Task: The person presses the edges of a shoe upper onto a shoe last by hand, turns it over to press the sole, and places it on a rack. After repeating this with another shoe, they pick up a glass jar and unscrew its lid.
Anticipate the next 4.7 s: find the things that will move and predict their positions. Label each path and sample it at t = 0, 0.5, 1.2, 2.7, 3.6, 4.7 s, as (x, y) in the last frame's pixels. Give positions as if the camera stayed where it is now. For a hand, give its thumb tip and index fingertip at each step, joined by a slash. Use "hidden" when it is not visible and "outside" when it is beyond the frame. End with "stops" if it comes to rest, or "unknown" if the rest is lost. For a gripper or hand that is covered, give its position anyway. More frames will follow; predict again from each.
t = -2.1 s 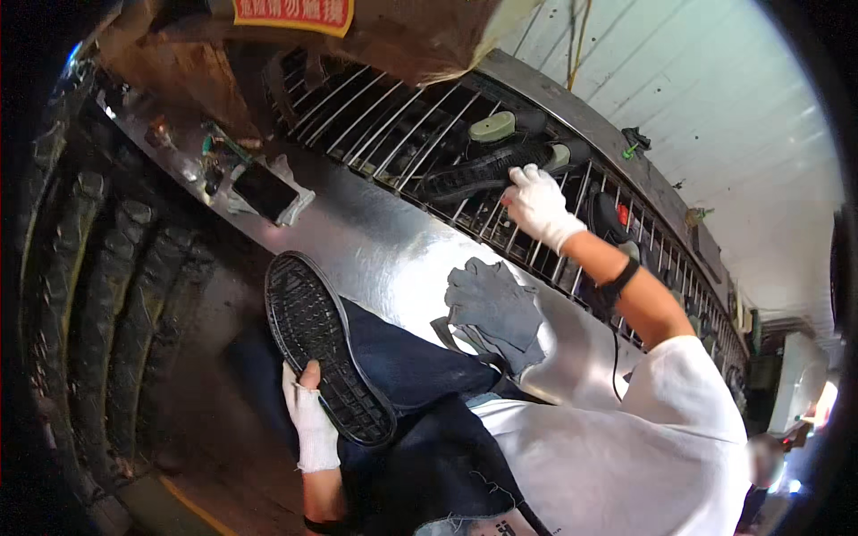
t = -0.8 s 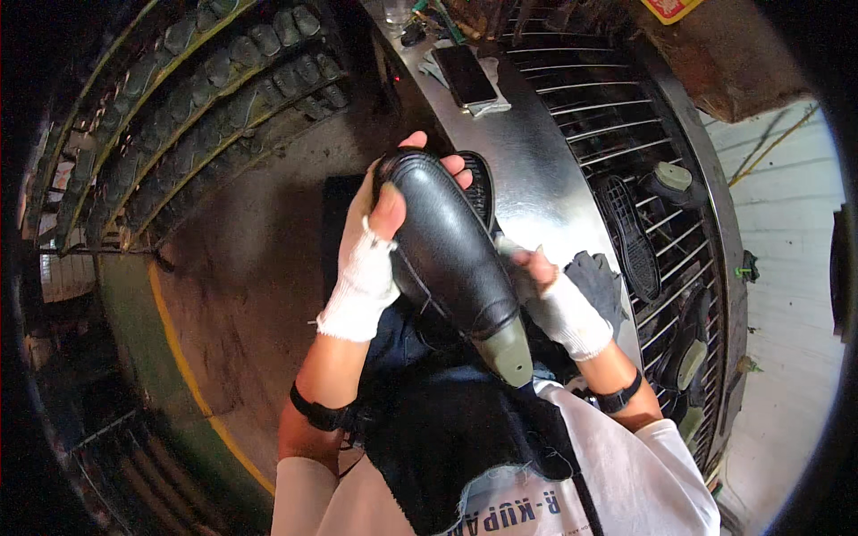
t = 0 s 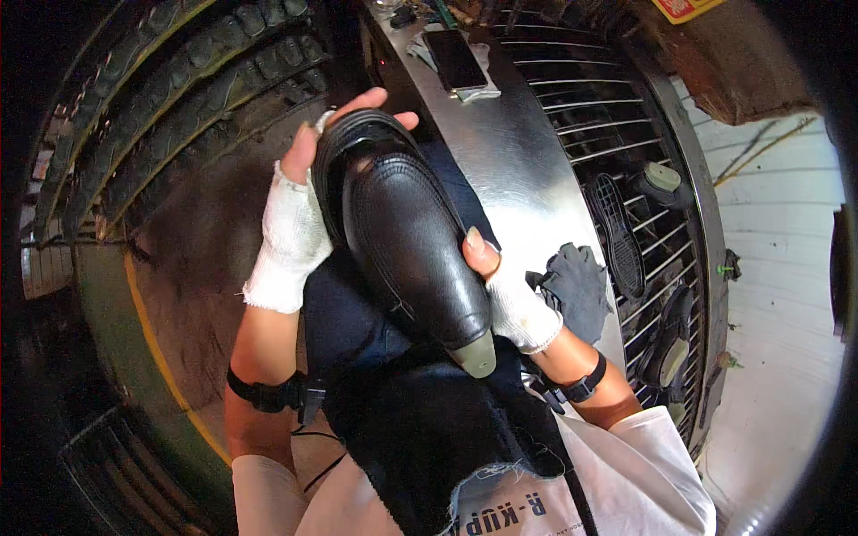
black rubber sole: (355, 134) (362, 161) (337, 256) (396, 275) (429, 294) (401, 191)
black shoe upper on last: (416, 255) (431, 258) (344, 327) (484, 245) hidden (402, 187)
left hand: (298, 117)/(381, 95) (308, 124)/(418, 110) (258, 363)/(265, 175) (489, 297)/(393, 173) (386, 318)/(423, 299) (398, 235)/(379, 190)
right hand: (471, 221)/(420, 264) (481, 238)/(442, 277) (415, 294)/(464, 297) (527, 318)/(515, 244) (448, 228)/(446, 168) (420, 224)/(426, 199)

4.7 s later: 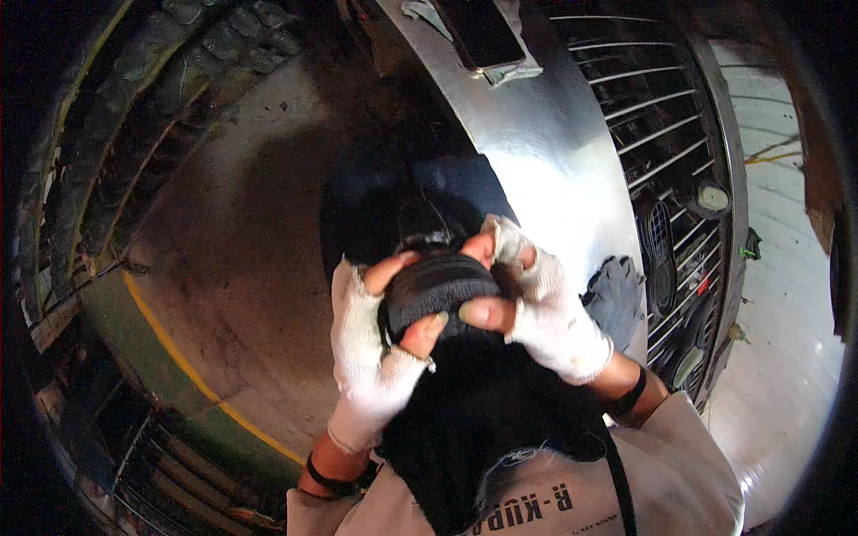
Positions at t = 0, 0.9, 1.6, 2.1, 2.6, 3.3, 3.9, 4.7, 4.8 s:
black rubber sole: (442, 292) (466, 391) (489, 438) (683, 305) (682, 344) stops
black shoe upper on last: (432, 245) (463, 341) (532, 426) (698, 313) (694, 347) stops
black rubber sole: (656, 252) (656, 252) (656, 252) (656, 252) (631, 262) (454, 274) (409, 267) stops
black shoe upper on last: (706, 201) (706, 201) (706, 201) (706, 201) (706, 201) (697, 227) (505, 391) (484, 367) (486, 368)
left hand: (436, 316)/(404, 261) (478, 425)/(417, 263) (505, 311)/(492, 251) (358, 293)/(378, 249) (433, 279)/(454, 250) (424, 266)/(389, 228) (342, 328)/(440, 212) (291, 317)/(427, 167) (301, 314)/(436, 169)
right hand: (466, 318)/(468, 272) (486, 410)/(464, 301) (530, 356)/(526, 266) (691, 310)/(711, 303) (624, 294)/(655, 258) (706, 208)/(695, 204) (562, 365)/(487, 336) (546, 330)/(471, 293) (549, 332)/(475, 293)

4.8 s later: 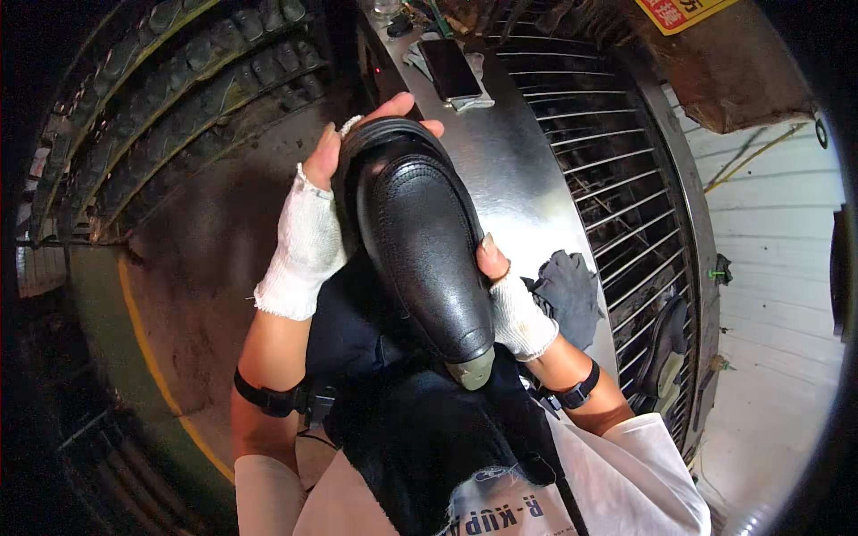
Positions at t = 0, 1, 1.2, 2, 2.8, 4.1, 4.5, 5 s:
black rubber sole: (373, 137) (347, 244) (359, 252) (481, 268) (423, 225) (417, 277) (403, 226) (400, 209)
black shoe upper on last: (426, 261) (370, 341) (374, 336) (545, 354) (494, 257) (395, 182) (398, 174) (396, 160)
left hand: (318, 118)/(399, 101) (269, 360)/(274, 181) (274, 344)/(298, 197) (532, 325)/(503, 190) (502, 321)/(425, 208) (410, 283)/(391, 224) (398, 246)/(377, 201) (387, 217)/(373, 180)
right hand: (481, 238)/(429, 241) (425, 283)/(454, 294) (435, 309)/(431, 264) (520, 327)/(493, 217) (510, 326)/(510, 254) (436, 259)/(425, 228) (419, 240)/(429, 206) (409, 215)/(411, 161)

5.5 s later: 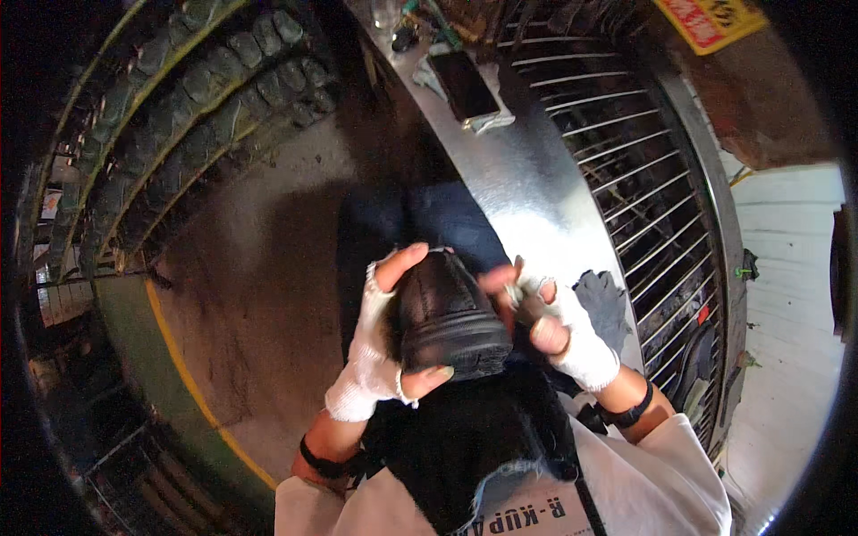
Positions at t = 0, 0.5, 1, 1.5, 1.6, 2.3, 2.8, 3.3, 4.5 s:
black rubber sole: (456, 348) (457, 303) (430, 301) (427, 388) (447, 413) (682, 299) (680, 314) hidden hidden
black shoe upper on last: (442, 295) (439, 370) (453, 396) (465, 396) (478, 400) (696, 330) (693, 326) hidden hidden
left hand: (451, 383)/(412, 243) (339, 292)/(408, 260) (414, 403)/(376, 294) (430, 308)/(365, 222) (466, 308)/(405, 244) (432, 293)/(427, 295) (430, 315)/(419, 313) (453, 282)/(425, 320) (338, 268)/(372, 273)
right hand: (521, 326)/(481, 287) (488, 365)/(464, 331) (456, 404)/(467, 282) (507, 335)/(455, 317) (510, 355)/(467, 328) (677, 316)/(697, 290) (534, 167)/(506, 165) (551, 163)/(512, 157) (480, 201)/(489, 175)

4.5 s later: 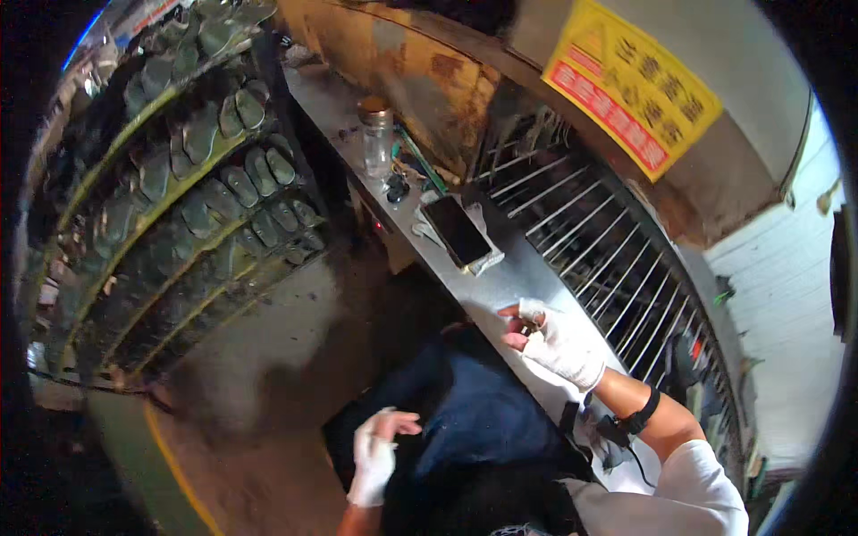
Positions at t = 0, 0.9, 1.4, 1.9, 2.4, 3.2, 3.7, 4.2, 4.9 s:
clear glass jar: (377, 145) (288, 357) (75, 430) hidden hidden hidden hidden hidden hidden
copper-colored jar lid: (374, 109) (247, 323) hidden hidden hidden hidden hidden (126, 485) hidden
left hand: (387, 418)/(413, 416) (224, 430)/(204, 392) unknown
right hand: (502, 343)/(503, 316) (299, 379)/(286, 341) (114, 472)/(90, 408) unknown

